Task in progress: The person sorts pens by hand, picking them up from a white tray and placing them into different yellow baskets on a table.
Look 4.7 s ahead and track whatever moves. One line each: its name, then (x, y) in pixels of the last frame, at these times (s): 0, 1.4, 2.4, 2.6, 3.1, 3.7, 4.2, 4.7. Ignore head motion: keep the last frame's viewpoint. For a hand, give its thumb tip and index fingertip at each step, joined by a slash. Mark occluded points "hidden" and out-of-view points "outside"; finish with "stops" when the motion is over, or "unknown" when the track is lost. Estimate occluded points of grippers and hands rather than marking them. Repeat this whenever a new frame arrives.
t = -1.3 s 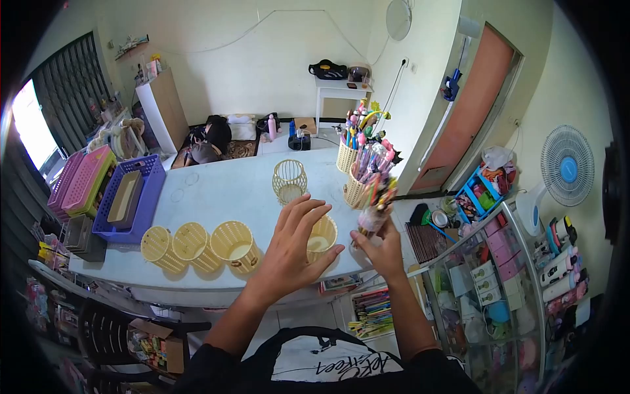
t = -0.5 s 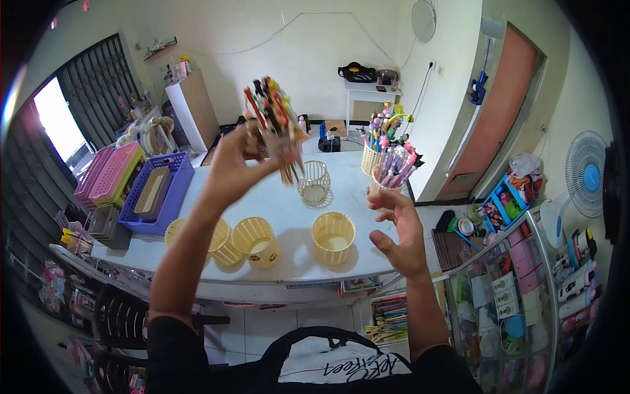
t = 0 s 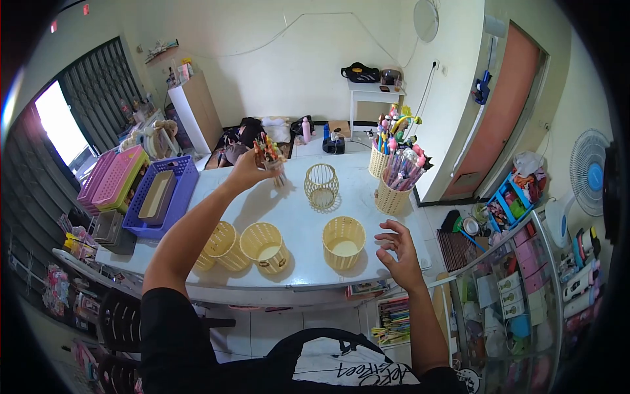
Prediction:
yellow plastic basket: (344, 242) (407, 235) stops
yellow plastic basket with brown emblem: (264, 247) (357, 235) stops
green marker pen: hidden hidden hidden hidden hidden (383, 332) (366, 322) (382, 322)
left hand: (280, 172)/(275, 155) (360, 257)/(362, 210) (267, 343)/(265, 343) (292, 329)/(289, 330) (278, 343)/(271, 343) (387, 322)/(382, 325) (368, 322)/(363, 328) (377, 326)/(377, 328)
right hand: (375, 254)/(389, 223) (391, 255)/(418, 220) (350, 380)/(356, 376) (382, 346)/(383, 344) (398, 331)/(398, 328) (378, 340)/(378, 337) (416, 320)/(415, 327) (415, 325)/(416, 325)

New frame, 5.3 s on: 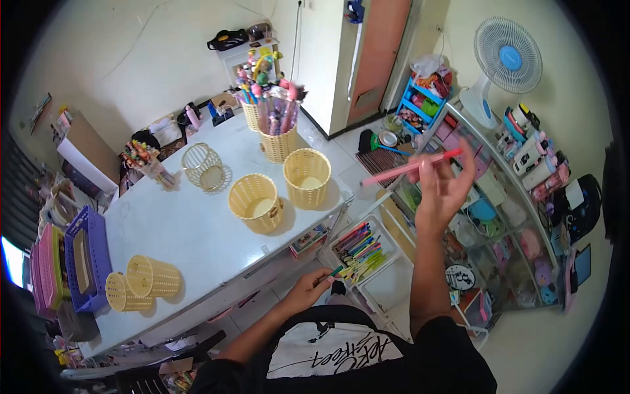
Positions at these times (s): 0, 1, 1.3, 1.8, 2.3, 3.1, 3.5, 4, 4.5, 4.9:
green marker pen: (332, 274) (303, 230) (290, 215) (271, 154) (276, 156) stops
red marker pen: (411, 167) (296, 155) (296, 155) (296, 155) (298, 155) (306, 153) (322, 150) (316, 157) (315, 167) (316, 168)
left hand: (333, 280)/(338, 278) (322, 241)/(337, 237) (314, 222)/(328, 210) (325, 244)/(341, 236) (335, 250)/(341, 238) (312, 168)/(304, 143) (321, 173)/(334, 168) (320, 175)/(319, 165) (317, 179)/(315, 166) (316, 180)/(314, 168)
right hand: (416, 163)/(447, 139) (322, 236)/(324, 211) (323, 216)/(323, 199) (326, 136)/(330, 119) (311, 140)/(309, 123) (331, 112)/(326, 103) (337, 134)/(334, 124) (327, 134)/(329, 120) (331, 135)/(334, 135) (329, 138)/(329, 140)

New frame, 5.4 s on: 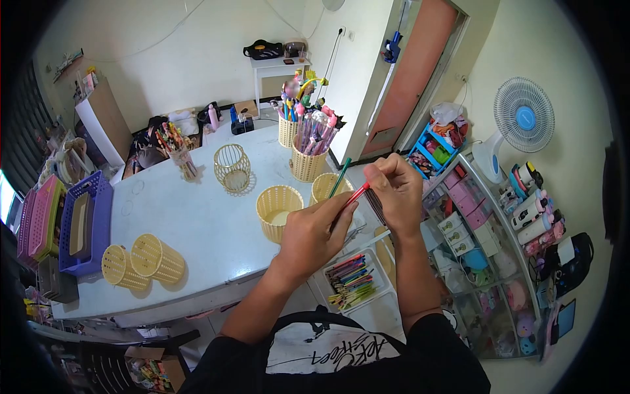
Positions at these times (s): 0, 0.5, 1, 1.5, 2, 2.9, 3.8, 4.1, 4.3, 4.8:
red marker pen: (354, 197) (383, 154) (333, 185) (331, 179) stops
light blue marker pen: hidden hidden hidden hidden hidden (368, 289) (296, 310) (305, 308) (315, 300) (332, 277)
brown marker pen: hidden hidden hidden hidden hidden hidden (370, 279) (372, 284) (383, 280) (386, 174)
left hand: (351, 206)/(351, 196) (351, 231)/(340, 202) (352, 237)/(344, 211) (313, 311)/(313, 309) (250, 345)/(246, 350) (286, 325)/(279, 326) (304, 308)/(302, 315) (313, 307)/(310, 312) (323, 300)/(315, 307) (335, 281)/(330, 279)
right hand: (370, 171)/(368, 170) (415, 131)/(428, 120) (344, 164)/(349, 154) (357, 281)/(358, 280) (350, 289)/(349, 293) (358, 288)/(355, 294) (365, 275)/(365, 281) (369, 285)/(368, 288) (377, 284)/(374, 287) (389, 174)/(426, 149)

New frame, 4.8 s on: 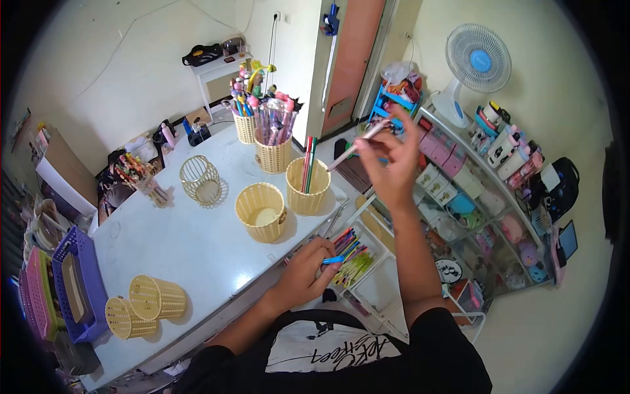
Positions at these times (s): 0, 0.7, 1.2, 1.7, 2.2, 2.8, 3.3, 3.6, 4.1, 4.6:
light blue marker pen: (332, 261) (314, 239) (324, 150) (311, 158) stops
brown marker pen: (358, 145) (305, 166) stops
dark blue marker pen: hidden hidden hidden hidden hidden (354, 249) (362, 247) (349, 260) (330, 282) (330, 283)
sky blue marker pen: hidden hidden hidden hidden hidden hidden hidden hidden (354, 248) (368, 249)
left hand: (337, 264)/(331, 264) (331, 257)/(322, 251) (334, 247)/(327, 225) (338, 264)/(338, 248) (268, 323)/(266, 328) (264, 340)/(261, 345) (277, 329)/(270, 332) (353, 263)/(350, 258) (337, 282)/(334, 286) (336, 284)/(330, 288)
right hand: (361, 144)/(392, 110) (316, 239)/(308, 211) (332, 134)/(344, 119) (330, 165)/(335, 145) (350, 279)/(350, 280) (352, 247)/(356, 250) (361, 246)/(364, 247) (356, 250)/(355, 252) (352, 244)/(358, 239) (368, 245)/(369, 246)

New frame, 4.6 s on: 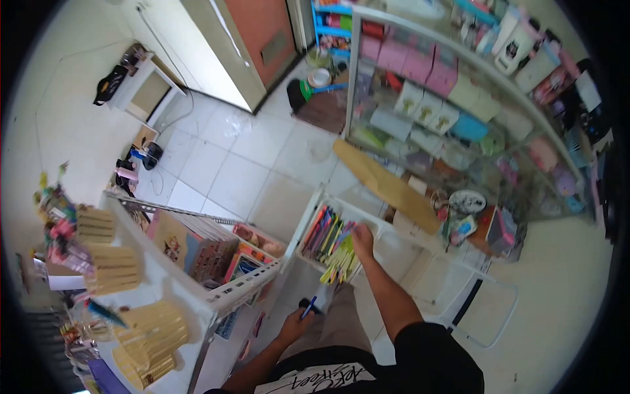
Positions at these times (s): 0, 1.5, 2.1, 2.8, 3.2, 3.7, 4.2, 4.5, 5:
dark blue marker pen: (308, 307) (170, 390) (115, 330) (111, 327) stops
sky blue marker pen: (354, 229) (121, 323) stops
purple marker pen: hidden hidden hidden hidden hidden (340, 221) (304, 295) (296, 312) (297, 315)
left hand: (312, 313)/(309, 315) outside/(184, 389) (201, 385)/(139, 360) (291, 350)/(295, 342) (272, 357)/(274, 358) (286, 350)/(280, 347) (308, 304)/(311, 304) (297, 317)/(300, 319) (298, 321)/(298, 325)
right hand: (351, 230)/(354, 228) outside (114, 341)/(82, 324) (336, 314)/(338, 305) (337, 247)/(342, 238) (334, 224)/(340, 216) (320, 266)/(319, 264) (340, 233)/(346, 235) (358, 234)/(363, 239)

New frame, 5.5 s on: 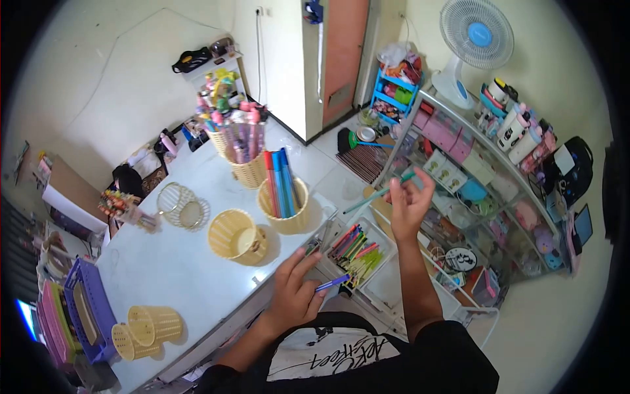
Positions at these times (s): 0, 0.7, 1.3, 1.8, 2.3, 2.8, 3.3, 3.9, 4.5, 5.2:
purple marker pen: (331, 284) (304, 243) (302, 171) (291, 165) stops
teal marker pen: (378, 194) (284, 183) stops
black marker pen: hidden hidden hidden hidden hidden hidden (373, 254) (317, 276) (317, 293) (306, 258)
yellow marker pen: hidden hidden hidden hidden hidden hidden hidden hidden (370, 252) (377, 177)
left hand: (323, 287)/(319, 283) (303, 263)/(307, 258) (319, 248)/(291, 213) (329, 275)/(318, 243) (280, 343)/(278, 349) (289, 333)/(287, 336) (308, 316)/(304, 318) (321, 274)/(326, 280) (322, 290)/(323, 297) (309, 266)/(304, 228)
right hand: (393, 182)/(413, 168) (319, 209)/(316, 173) (311, 155)/(314, 127) (353, 172)/(361, 154) (374, 351)/(377, 354) (354, 252)/(357, 257) (368, 251)/(368, 258) (354, 255)/(358, 257) (365, 252)/(378, 245) (376, 178)/(406, 145)

